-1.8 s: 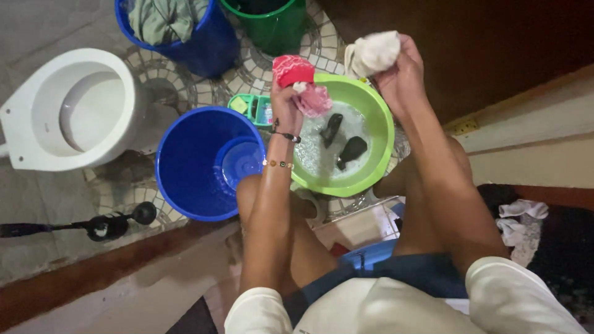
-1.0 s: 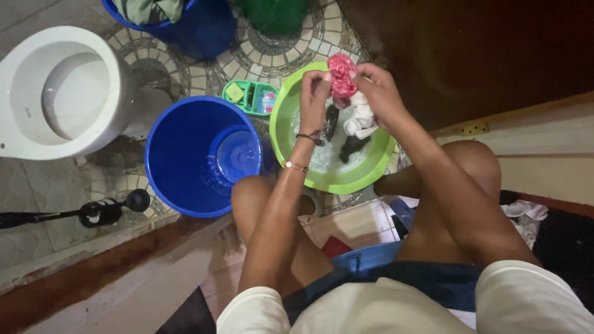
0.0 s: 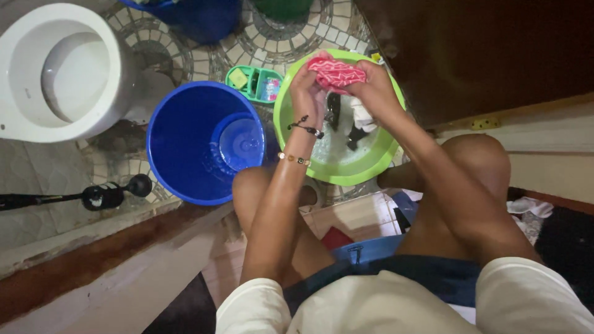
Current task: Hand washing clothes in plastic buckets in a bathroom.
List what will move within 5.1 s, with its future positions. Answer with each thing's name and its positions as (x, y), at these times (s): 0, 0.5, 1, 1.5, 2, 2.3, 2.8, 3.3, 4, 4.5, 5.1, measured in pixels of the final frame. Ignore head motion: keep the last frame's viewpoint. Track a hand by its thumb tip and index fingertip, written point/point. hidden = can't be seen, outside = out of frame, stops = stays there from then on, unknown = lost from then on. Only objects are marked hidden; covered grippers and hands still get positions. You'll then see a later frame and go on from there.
red patterned sock with white toe: (336, 72) (346, 84) (346, 87) (351, 68) (359, 57) (417, 44) (400, 45) (428, 34) (338, 121) stops
white sock: (363, 112) (359, 127) (369, 127) (392, 91) (414, 74) (448, 59) (399, 79) (383, 84) (360, 135) (362, 133) (354, 140)
red patterned sock with white toe: hidden hidden hidden hidden hidden hidden hidden hidden hidden (387, 73) (364, 38)
left hand: (313, 72)/(314, 56) (332, 80)/(328, 63) (329, 80)/(341, 70) (328, 68)/(340, 58) (322, 93)/(305, 99) (298, 75)/(294, 87) (366, 93)/(373, 83) (330, 89)/(322, 85) (341, 116)/(340, 103) (350, 114)/(348, 98) (341, 114)/(340, 100)
right hand: (348, 85)/(345, 77) (353, 78)/(342, 68) (357, 71)/(348, 69) (378, 37)/(375, 37) (424, 17)/(412, 22) (492, 7)/(476, 8) (425, 35)/(410, 30) (451, 27)/(436, 35) (382, 73)/(382, 74) (384, 73)/(381, 78) (364, 46)/(367, 48)

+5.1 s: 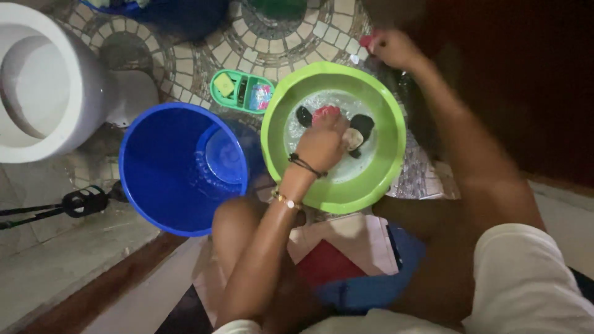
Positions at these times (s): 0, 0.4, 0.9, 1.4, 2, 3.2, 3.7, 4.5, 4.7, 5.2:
red patterned sock with white toe: (370, 42) (340, 92) (352, 159) (355, 155) (356, 144) (366, 135) (338, 150) (358, 140) (345, 154) (350, 168)
left hand: (347, 143)/(345, 126) (335, 119)/(336, 109) (336, 139)/(345, 138) (349, 152)/(347, 144) (350, 156)/(349, 141) (375, 162)/(366, 144) (320, 135)/(320, 126) (342, 143)/(328, 130) (328, 136)/(327, 125) (329, 173)/(349, 156)
right hand: (369, 51)/(373, 53) (363, 98)/(374, 70) (345, 184)/(370, 154) (370, 145)/(357, 144) (370, 134)/(376, 126) (371, 116)/(380, 105) (352, 159)/(362, 139) (376, 125)/(377, 108) (364, 169)/(353, 140) (355, 152)/(356, 143)

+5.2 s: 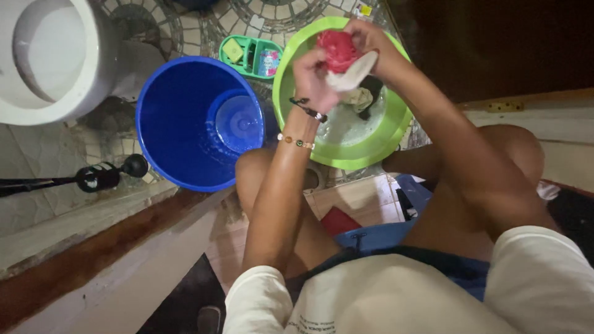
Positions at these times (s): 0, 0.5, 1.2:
red patterned sock with white toe: (343, 58) (349, 24) (337, 25)
left hand: (322, 52)/(340, 32) (345, 32)/(348, 4) (248, 23)/(245, 21)
right hand: (347, 49)/(348, 37) (378, 9)/(376, 10) (382, 1)/(385, 6)

